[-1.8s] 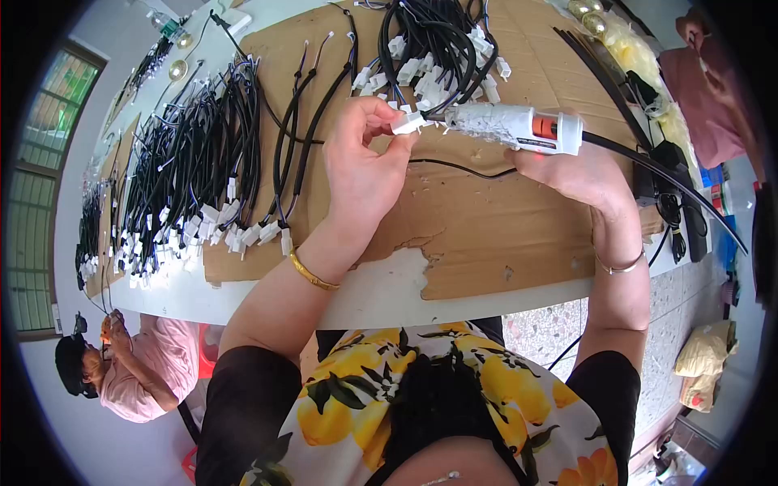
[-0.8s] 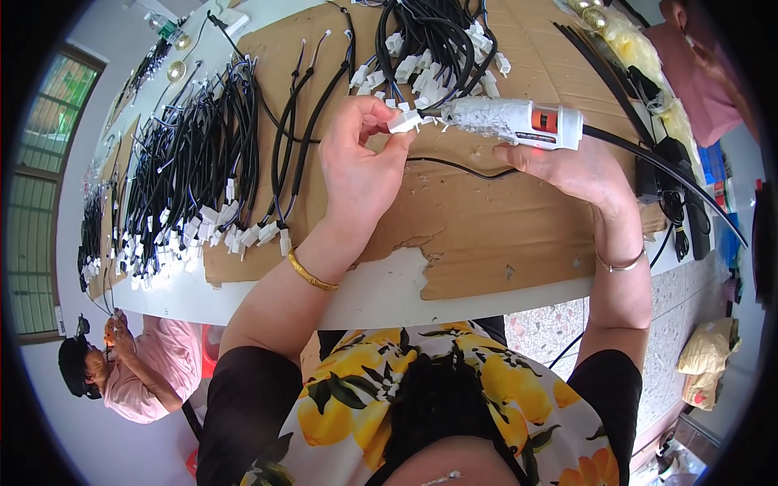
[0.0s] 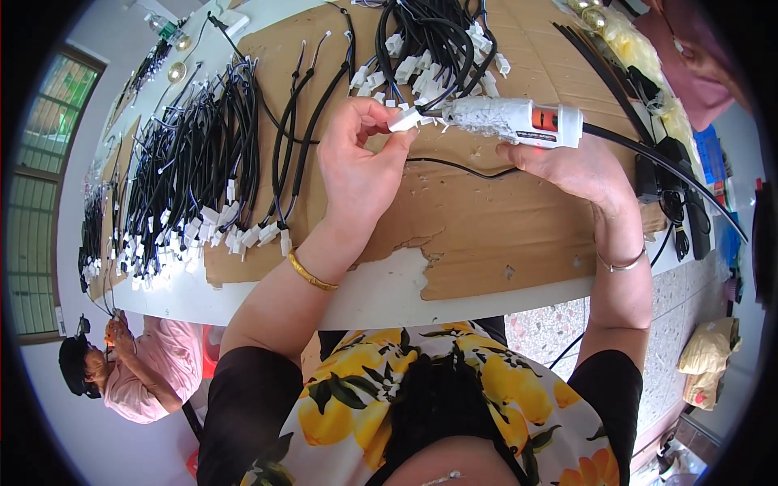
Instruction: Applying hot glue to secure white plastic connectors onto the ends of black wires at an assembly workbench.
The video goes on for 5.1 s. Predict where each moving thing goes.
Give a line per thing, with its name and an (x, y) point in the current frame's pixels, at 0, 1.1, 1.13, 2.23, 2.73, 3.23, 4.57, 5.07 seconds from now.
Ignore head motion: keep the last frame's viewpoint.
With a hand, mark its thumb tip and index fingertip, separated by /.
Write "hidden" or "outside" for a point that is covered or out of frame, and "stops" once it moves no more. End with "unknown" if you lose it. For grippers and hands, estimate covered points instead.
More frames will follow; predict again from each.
white hot glue gun: (517, 122) (514, 119) (515, 117) (520, 104) (548, 84) (544, 82) (582, 72) (571, 83)
black wire with white connector: (468, 63) (467, 54) (468, 54) (450, 44) (449, 40) (470, 84) hidden (140, 155)
left hand: (406, 130)/(386, 114) (410, 129)/(383, 113) (411, 129)/(384, 112) (398, 121)/(406, 106) (387, 123)/(397, 90) (416, 135)/(394, 93) unknown
right hand: (506, 151)/(512, 143) (509, 148)/(511, 140) (509, 147)/(512, 139) (508, 139)/(521, 130) (529, 130)/(530, 115) (533, 133)/(530, 119) (567, 109)/(579, 124) (558, 123)/(566, 129)

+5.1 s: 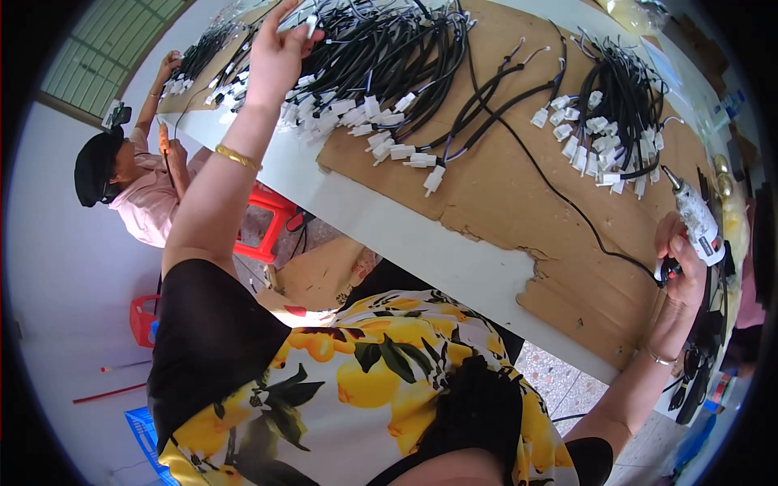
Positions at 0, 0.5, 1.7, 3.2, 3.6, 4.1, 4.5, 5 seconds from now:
white hot glue gun: (697, 221) (690, 220) (678, 218) (662, 205) (677, 211) (685, 212) (674, 203) (679, 208)
black wire with white connector: (563, 67) (563, 67) (563, 67) (563, 67) (563, 67) (563, 67) (567, 77) (562, 49)
small bunch of black wires with connectors: (480, 107) (480, 107) (484, 108) (482, 100) (457, 89) (474, 84) stops
left hand: (305, 26)/(298, 6) (301, 96)/(293, 69) (429, 187)/(428, 156) (494, 83)/(499, 83) (487, 56)/(485, 57) (552, 77)/(548, 76) (525, 108)/(530, 99) (536, 67)/(537, 74)
right hand: (675, 240)/(674, 249) (669, 239)/(670, 247) (655, 233)/(653, 230) (642, 238)/(641, 218) (657, 237)/(653, 222) (662, 227)/(660, 218) (654, 223)/(647, 219) (655, 224)/(651, 216)

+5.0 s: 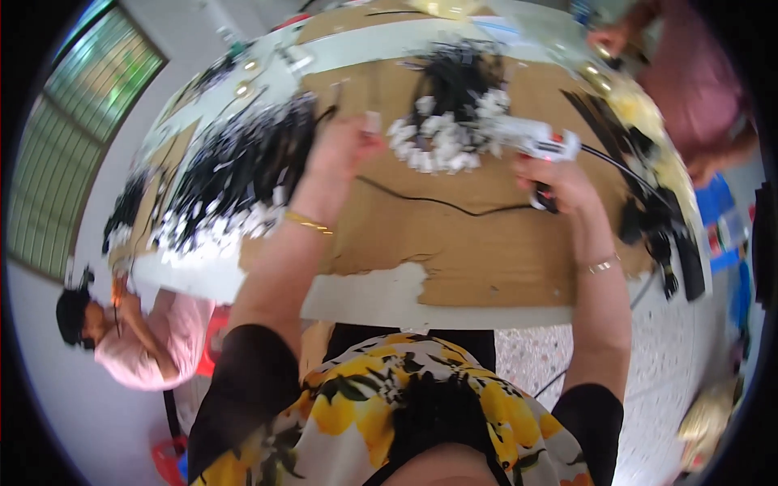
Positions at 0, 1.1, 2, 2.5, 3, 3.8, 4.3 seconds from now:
white hot glue gun: (535, 137) (518, 159) (498, 170) (493, 171) (499, 173) stops
black wire with white connector: (374, 85) (418, 113) (423, 112) (436, 111) (443, 111) (446, 106) (451, 114)
left hand: (361, 114)/(368, 117) (412, 172)/(417, 152) (419, 178)/(419, 155) (421, 177)/(419, 155) (420, 178)/(414, 150) (413, 174)/(411, 145) (413, 175)/(409, 147)
right hand: (518, 167)/(515, 163) (503, 192)/(505, 174) (483, 199)/(487, 188) (479, 198)/(485, 188) (489, 203)/(490, 190) (494, 198)/(494, 184) (488, 204)/(491, 188)

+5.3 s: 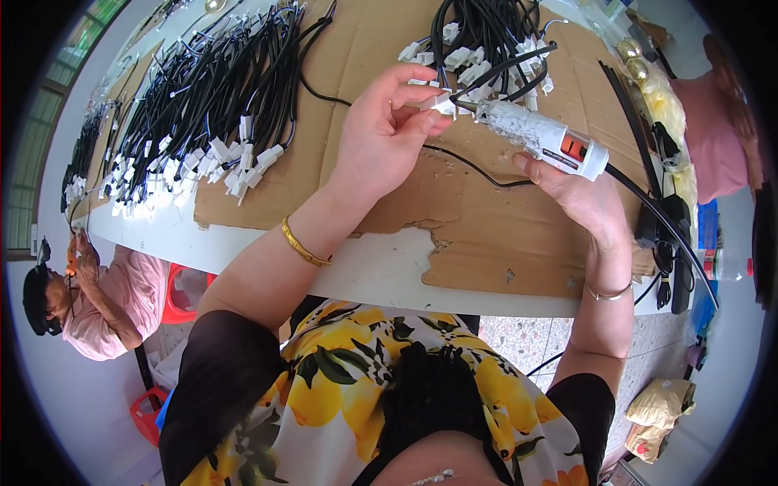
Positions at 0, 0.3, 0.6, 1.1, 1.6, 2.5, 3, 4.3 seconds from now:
black wire with white connector: (501, 67) (505, 67) (502, 61) (501, 63) (498, 64) (510, 82) (521, 89) (539, 99)

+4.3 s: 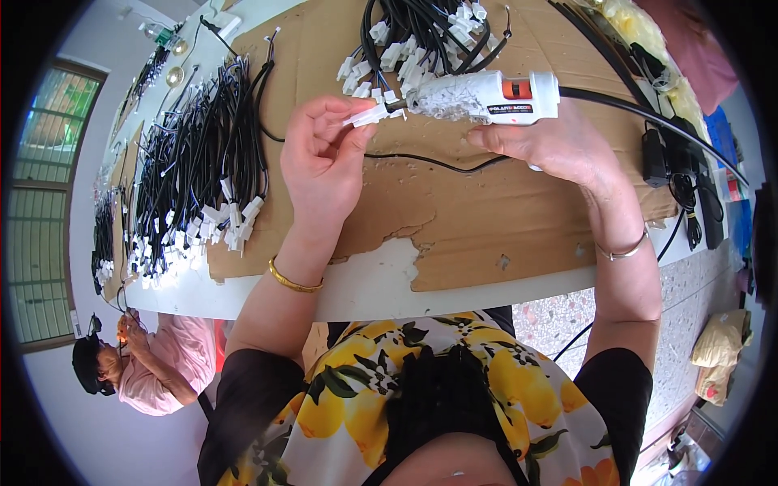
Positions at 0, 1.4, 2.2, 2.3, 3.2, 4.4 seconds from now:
black wire with white connector: (474, 67) (489, 70) (486, 68) (484, 68) (561, 72) (571, 83)
left hand: (369, 126)/(346, 104) (366, 125)/(346, 102) (363, 118)/(357, 104) (362, 118)/(357, 104) (354, 117)/(365, 111) (369, 119)/(370, 109)

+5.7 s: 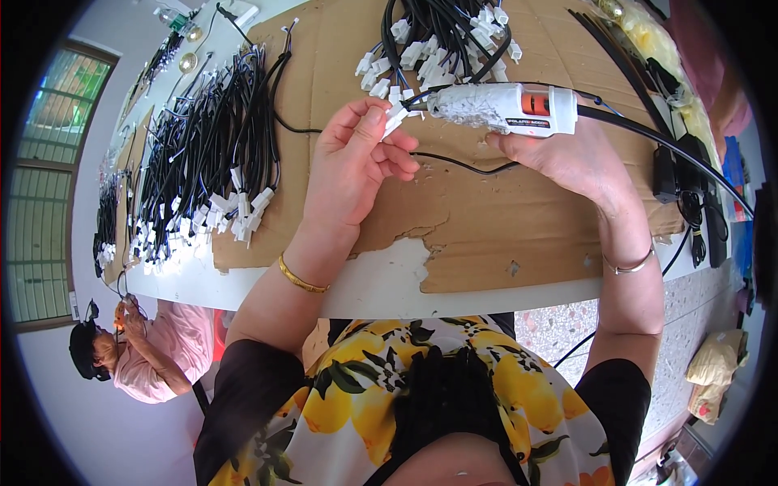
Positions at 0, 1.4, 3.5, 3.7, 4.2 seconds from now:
black wire with white connector: (498, 84) (617, 147) (417, 99) stops
left hand: (377, 111)/(390, 110) (382, 113)/(388, 106) (376, 109)/(392, 112) (371, 108)/(396, 122) (365, 108)/(399, 130)

